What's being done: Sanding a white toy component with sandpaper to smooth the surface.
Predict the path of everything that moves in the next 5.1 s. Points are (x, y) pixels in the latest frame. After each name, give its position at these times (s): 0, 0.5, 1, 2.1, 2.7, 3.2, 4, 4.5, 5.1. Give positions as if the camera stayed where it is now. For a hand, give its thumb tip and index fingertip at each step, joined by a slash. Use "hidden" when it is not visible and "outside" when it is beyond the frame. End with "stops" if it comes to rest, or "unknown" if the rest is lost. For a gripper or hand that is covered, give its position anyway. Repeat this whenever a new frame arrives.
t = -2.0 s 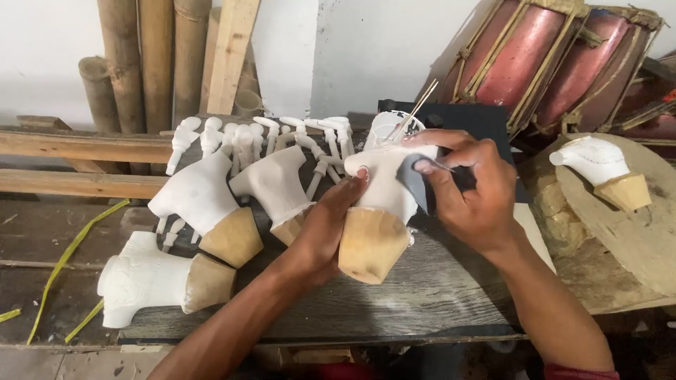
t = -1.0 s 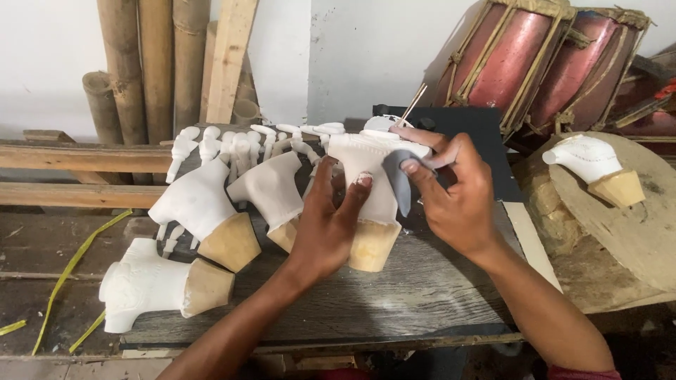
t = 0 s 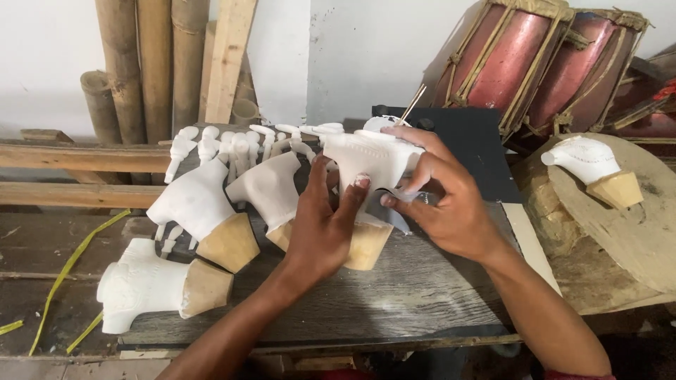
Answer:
folded gray sandpaper: (392, 208) (408, 164) (395, 174) (393, 185) (387, 177) (388, 178) (422, 173) (386, 194) (389, 175)
left hand: (363, 176)/(357, 175) (358, 173)/(345, 153) (363, 167)/(341, 144) (360, 161)/(336, 136) (357, 164)/(335, 141) (356, 165)/(336, 139) (347, 163)/(333, 145) (351, 168)/(337, 148) (350, 166)/(335, 142)
right hand: (387, 198)/(414, 196) (418, 145)/(434, 154) (397, 154)/(425, 163) (390, 161)/(414, 167) (390, 159)/(416, 169) (391, 158)/(415, 169) (430, 156)/(434, 148) (377, 181)/(399, 182) (389, 167)/(409, 171)

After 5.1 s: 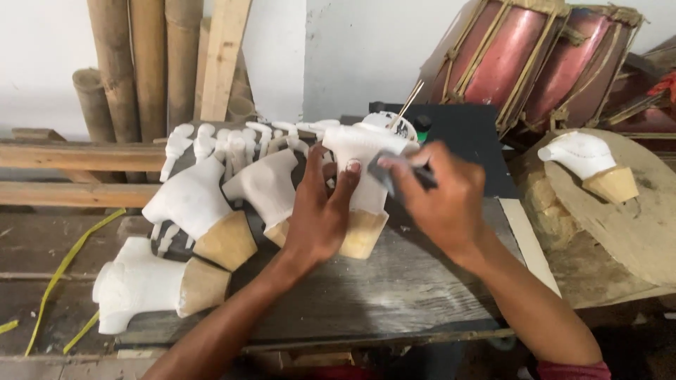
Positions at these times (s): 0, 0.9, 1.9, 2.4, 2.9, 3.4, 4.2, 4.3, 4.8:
folded gray sandpaper: (388, 171) (376, 189) (377, 189) (379, 189) (378, 192) (376, 189) (394, 164) (424, 136) (413, 160)
left hand: (349, 162)/(333, 138) (345, 160)/(333, 144) (346, 164)/(347, 151) (345, 162)/(348, 153) (349, 166)/(342, 155) (352, 165)/(353, 152) (344, 165)/(348, 156) (343, 160)/(351, 151) (392, 176)/(360, 166)
right hand: (388, 163)/(408, 167) (367, 180)/(391, 182) (368, 181)/(386, 185) (373, 180)/(394, 183) (365, 182)/(389, 188) (364, 183)/(385, 188) (392, 157)/(410, 168) (425, 122)/(444, 134) (405, 139)/(419, 156)

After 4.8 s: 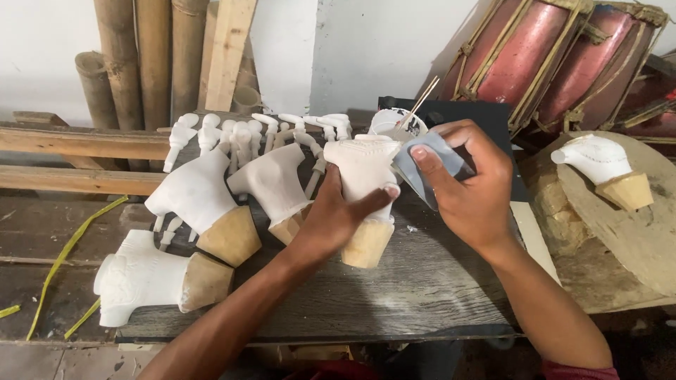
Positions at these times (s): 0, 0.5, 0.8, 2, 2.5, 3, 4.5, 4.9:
white puppet torso with wooden base: (369, 192) (373, 193) (378, 187) (387, 188) (397, 189) (393, 185) (398, 202) (400, 204)
folded gray sandpaper: (428, 164) (433, 160) (439, 149) (446, 148) (434, 172) stops
left hand: (406, 181)/(370, 166) (372, 175)/(372, 173) (366, 173)/(367, 161) (367, 164)/(381, 138) (387, 183)/(368, 127) (380, 180)/(358, 122) (393, 182)/(411, 167) (395, 181)/(409, 173)
right hand: (420, 141)/(434, 159) (425, 138)/(436, 152) (436, 132)/(445, 146) (431, 138)/(450, 134) (400, 159)/(431, 169) (413, 157)/(438, 172) stops

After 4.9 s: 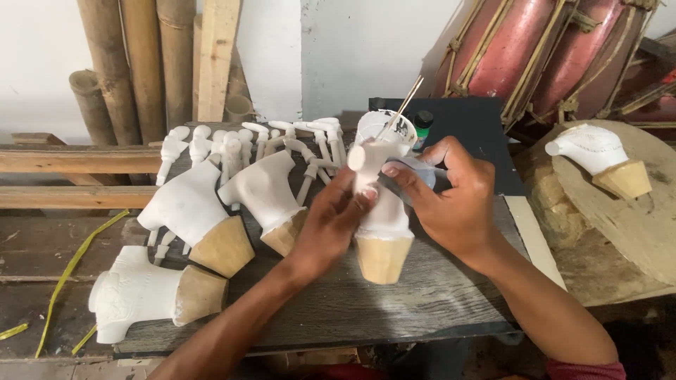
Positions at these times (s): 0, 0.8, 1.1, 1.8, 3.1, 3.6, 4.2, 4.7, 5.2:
white puppet torso with wooden base: (382, 207) (381, 209) (383, 213) (371, 196) (373, 195) (370, 196) (367, 192) (371, 196) (367, 192)
folded gray sandpaper: (415, 173) (414, 170) (414, 170) (416, 173) (421, 171) (412, 166) (409, 168) (421, 146) (416, 155)
left hand: (374, 184)/(391, 174) (370, 187)/(383, 166) (373, 194)/(386, 177) (360, 176)/(373, 152) (367, 169)/(383, 154) (362, 168)/(366, 141) (359, 166)/(363, 136) (362, 168)/(371, 151) (358, 158)/(342, 142)
right hand: (392, 162)/(421, 173) (389, 162)/(420, 173) (391, 160)/(418, 174) (396, 158)/(423, 172) (401, 158)/(427, 171) (387, 156)/(419, 166) (381, 151)/(411, 165) (395, 135)/(424, 148) (384, 146)/(420, 157)

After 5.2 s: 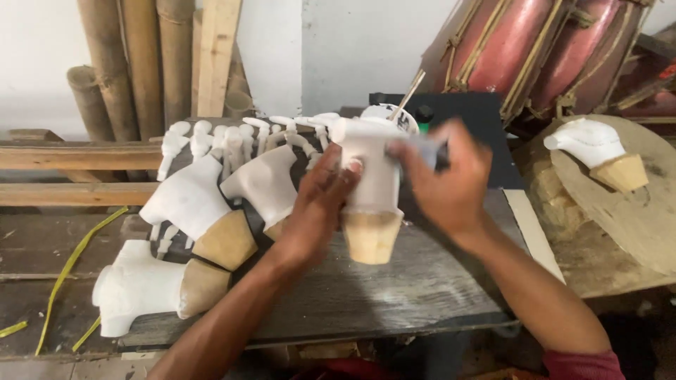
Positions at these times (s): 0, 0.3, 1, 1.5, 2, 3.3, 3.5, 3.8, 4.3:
white puppet torso with wooden base: (371, 187) (358, 177) (363, 170) (371, 163) (380, 169) (366, 161) stops
folded gray sandpaper: (419, 151) (435, 141) (413, 172) (418, 158) (423, 156) (411, 153) (411, 153) (412, 152) (408, 157)
left hand: (363, 152)/(345, 138) (337, 143)/(335, 138) (338, 142)/(363, 138) (369, 173)/(337, 107) (362, 180)/(344, 125) (351, 167)/(325, 116) (348, 172)/(325, 125) stops
right hand: (388, 142)/(423, 153) (421, 124)/(444, 139) (400, 151)/(407, 162) (401, 141)/(411, 145) (411, 138)/(430, 146) (391, 141)/(409, 145) (394, 138)/(408, 143) (395, 137)/(408, 141) (385, 149)/(403, 153)

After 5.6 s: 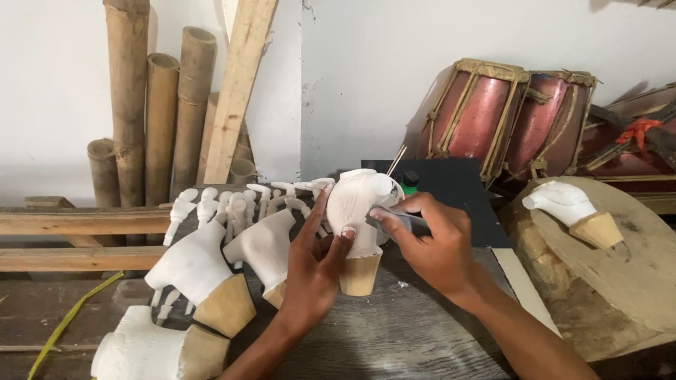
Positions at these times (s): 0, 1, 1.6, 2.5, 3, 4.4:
right hand: (378, 216)/(397, 213) (374, 230)/(396, 230) (381, 214)/(407, 219) (383, 217)/(416, 215) (378, 218)/(404, 215) (382, 210)/(414, 210)

